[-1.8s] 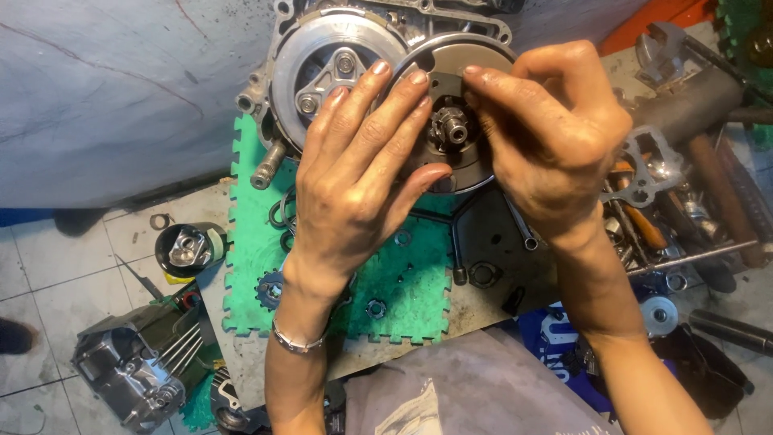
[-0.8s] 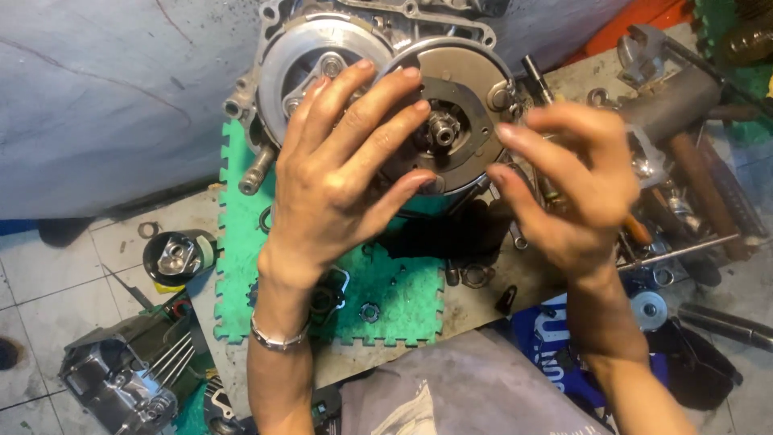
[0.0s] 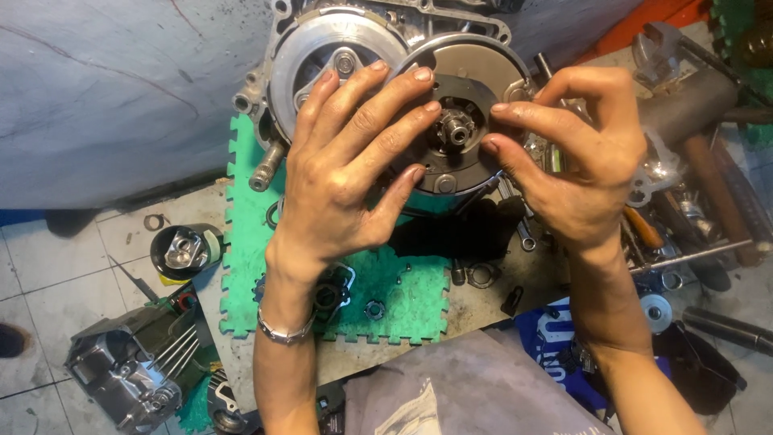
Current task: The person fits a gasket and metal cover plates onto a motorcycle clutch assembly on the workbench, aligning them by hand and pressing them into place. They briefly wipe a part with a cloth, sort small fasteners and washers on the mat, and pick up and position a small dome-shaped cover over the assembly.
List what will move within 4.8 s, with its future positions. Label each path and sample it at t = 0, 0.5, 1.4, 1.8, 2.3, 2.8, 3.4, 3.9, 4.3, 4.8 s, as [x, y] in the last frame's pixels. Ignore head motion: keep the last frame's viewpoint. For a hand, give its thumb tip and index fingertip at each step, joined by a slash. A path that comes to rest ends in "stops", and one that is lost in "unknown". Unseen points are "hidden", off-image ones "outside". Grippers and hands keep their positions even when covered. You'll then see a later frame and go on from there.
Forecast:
domed metal cover plate: hidden hidden hidden hidden hidden [300, 240] [300, 240] [300, 240] [309, 244] [231, 242]
black cloth: [459, 230] [459, 230] [459, 230] [431, 239] [519, 189] [511, 209] stops
dark toothed sprocket: hidden hidden hidden hidden hidden [259, 302] [273, 288] stops
thin metal ring: hidden hidden hidden hidden hidden [291, 219] [291, 219] [291, 219] [291, 219] [234, 228]
left hand: [417, 168]/[432, 107] [425, 166]/[425, 96] [422, 163]/[433, 99] [424, 162]/[436, 113] [356, 206]/[356, 184] [250, 342]/[240, 326] [260, 312]/[242, 292] [366, 284]/[355, 259] [325, 266]/[300, 235] [239, 257]/[236, 239]
right hand: [487, 142]/[505, 108] [484, 144]/[503, 109] [534, 158]/[553, 141] [452, 249]/[448, 227] [483, 244]/[478, 229] [428, 281]/[392, 269] [390, 254]/[384, 238] [397, 263]/[406, 245] [388, 276]/[390, 254] [395, 243]/[392, 226]

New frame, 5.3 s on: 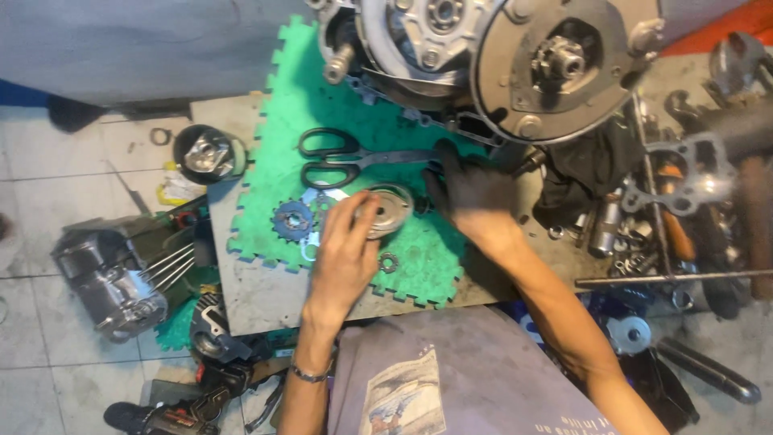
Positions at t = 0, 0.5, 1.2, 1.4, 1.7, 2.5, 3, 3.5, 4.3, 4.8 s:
domed metal cover plate: [385, 210] [386, 198] [386, 184] stops
black cloth: [586, 172] [586, 172] [641, 148] outside [756, 178] [653, 201] stops
dark toothed sprocket: [292, 220] [292, 220] [292, 220] [292, 220] [292, 220] [292, 220] [292, 220] [292, 220] [292, 220] [310, 223]
thin metal ring: [386, 203] [387, 192] [383, 180] [382, 177] [382, 177] [382, 177] [382, 177] [382, 177] [382, 177] [397, 179]
black-handled scissors: [365, 158] [388, 131] [390, 138] stops
Y-shaped socket wrench: [501, 173] [501, 173] [501, 173] [501, 173] [501, 173] [560, 202] [622, 179] [579, 176] stops
left hand: [365, 234]/[371, 195] [371, 223]/[379, 185] [418, 225]/[431, 200] [452, 239]/[462, 218] [464, 242]/[473, 222] [445, 207]/[450, 181] [366, 246]/[365, 229] [412, 270]/[401, 256] [273, 237]/[269, 212] [319, 238]/[293, 217]
right hand: [424, 174]/[437, 146] [452, 171]/[459, 154] [649, 179]/[664, 174] [760, 186]/[766, 183] [714, 186]/[730, 183] [600, 202]/[595, 183] [657, 184]/[670, 167] [458, 231]/[454, 206] [428, 209]/[406, 184] [429, 201]/[413, 190]

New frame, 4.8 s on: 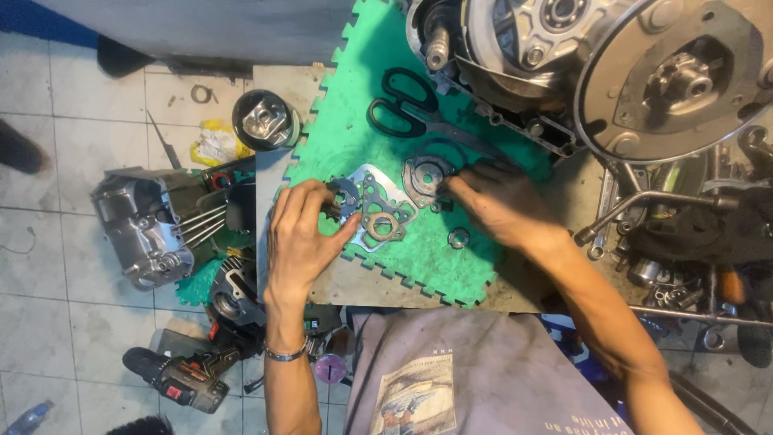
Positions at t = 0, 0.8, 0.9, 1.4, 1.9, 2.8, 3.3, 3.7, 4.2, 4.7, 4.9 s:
dark toothed sprocket: [342, 199] [334, 172] [356, 151] [379, 128] stops
thin metal ring: [437, 167] [501, 162] [473, 178] [451, 152] stops
round black cup: [265, 121] [265, 121] [265, 121] [265, 121] [329, 167] [463, 218] [469, 225] [471, 227] [450, 209] [308, 129] [303, 120]
silver piston: [265, 118] [265, 118] [265, 118] [265, 118] [331, 159] [574, 214] [592, 208] [557, 219] [450, 204] [310, 119] [304, 114]
left hand: [351, 216]/[329, 191] [350, 179]/[317, 155] [372, 162]/[342, 133] [297, 157]/[254, 132] [360, 178]/[307, 141] [470, 239]/[452, 180] [471, 254]/[452, 187] [470, 259]/[455, 192] [452, 235]/[434, 173] [337, 145]/[285, 105] [336, 145]/[279, 97]
right hand: [466, 195]/[452, 181] [527, 189]/[536, 188] [504, 193]/[507, 189] [549, 190]/[550, 179] [553, 200]/[551, 189] [607, 233]/[588, 224] [623, 224]/[609, 216] [579, 249]/[579, 231] [475, 242]/[462, 217] [566, 187]/[553, 173] [570, 178]/[564, 168]

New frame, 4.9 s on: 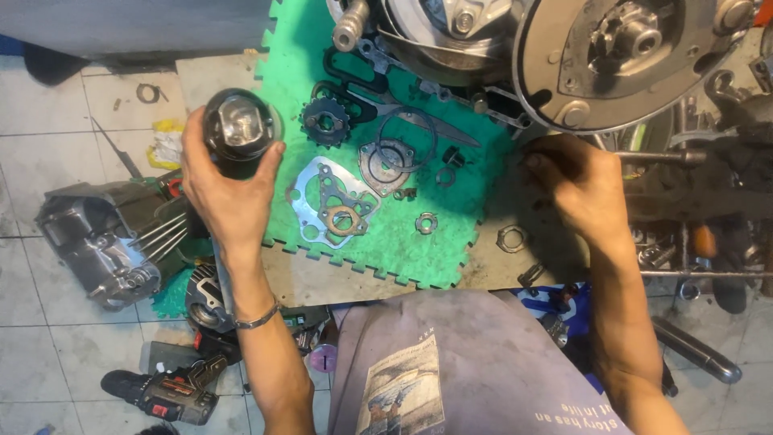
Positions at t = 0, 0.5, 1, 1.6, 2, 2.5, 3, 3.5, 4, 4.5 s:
domed metal cover plate: [386, 166] [386, 166] [386, 166] [386, 166] [386, 166] [386, 166] [388, 169] [390, 175] [412, 182] [534, 196]
thin metal ring: [407, 139] [407, 139] [407, 139] [407, 139] [407, 139] [407, 139] [407, 139] [424, 149] [509, 147] hidden
left hand: [283, 150]/[206, 107] [394, 195]/[384, 178] [454, 228]/[459, 211] [454, 198]/[455, 186] [417, 198]/[414, 190] [398, 238]/[394, 231] [402, 200]/[380, 159] [398, 184]/[389, 145] [409, 183]/[398, 170] [493, 226]/[495, 216]
right hand: [536, 159]/[529, 149] [580, 154]/[572, 151] [466, 220]/[467, 206] [488, 209]/[491, 195] [520, 194]/[518, 175] [456, 229]/[444, 206] [454, 211]/[450, 188] [458, 195]/[445, 171] [548, 191]/[536, 160] [568, 206]/[592, 176]

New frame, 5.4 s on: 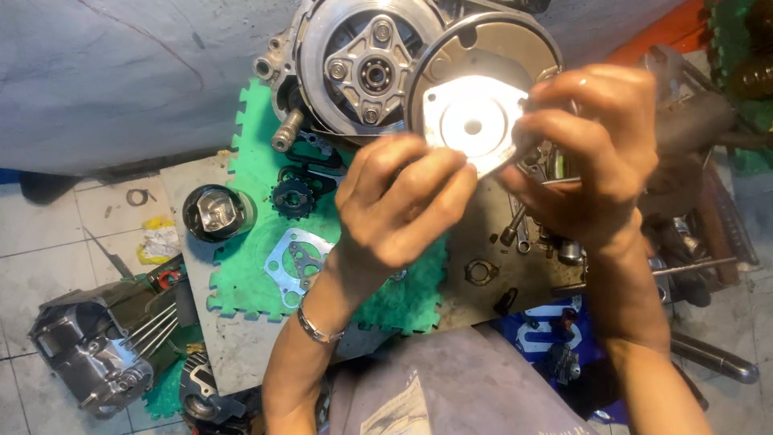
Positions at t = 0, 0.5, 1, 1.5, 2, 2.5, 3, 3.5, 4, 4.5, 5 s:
domed metal cover plate: [473, 124] [519, 197] [506, 126] [493, 114] [489, 112] stops
left hand: [454, 180]/[462, 173] [474, 207]/[465, 189] [486, 111]/[470, 78] [474, 117]/[455, 68] [471, 110]/[452, 73] [473, 111]/[456, 74] [468, 112]/[464, 58] [451, 151]/[439, 106] [457, 167]/[435, 129] [462, 159]/[444, 100] [459, 158]/[447, 100]
right hand: [490, 156]/[524, 119] [554, 174]/[583, 158] [475, 171]/[570, 93] [458, 152]/[552, 108] [463, 156]/[549, 109] [462, 158]/[539, 86] [490, 156]/[550, 107] [511, 152]/[548, 132] [519, 142]/[535, 133] [501, 149]/[550, 104] [501, 145]/[547, 107]

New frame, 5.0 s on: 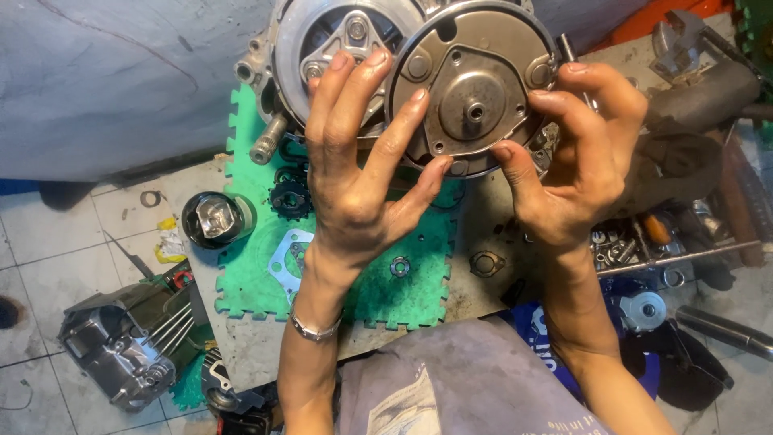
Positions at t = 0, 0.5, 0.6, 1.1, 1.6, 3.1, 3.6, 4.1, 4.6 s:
small metal screw: hidden hidden hidden hidden hidden [431, 238] [527, 150] [547, 115] [506, 107]
left hand: [443, 156]/[422, 96] [445, 160]/[425, 90] [445, 161]/[428, 91] [449, 151]/[444, 85] [481, 117]/[488, 91] [380, 244]/[376, 234] [377, 246]/[379, 229] [393, 248]/[393, 223] [409, 230]/[407, 208]
right hand: [489, 138]/[537, 95] [476, 141]/[524, 74] [478, 145]/[524, 74] [493, 136]/[532, 82] [493, 129]/[529, 81] [436, 245]/[438, 232] [530, 159]/[545, 144] [544, 131]/[562, 124] [523, 120]/[526, 104]

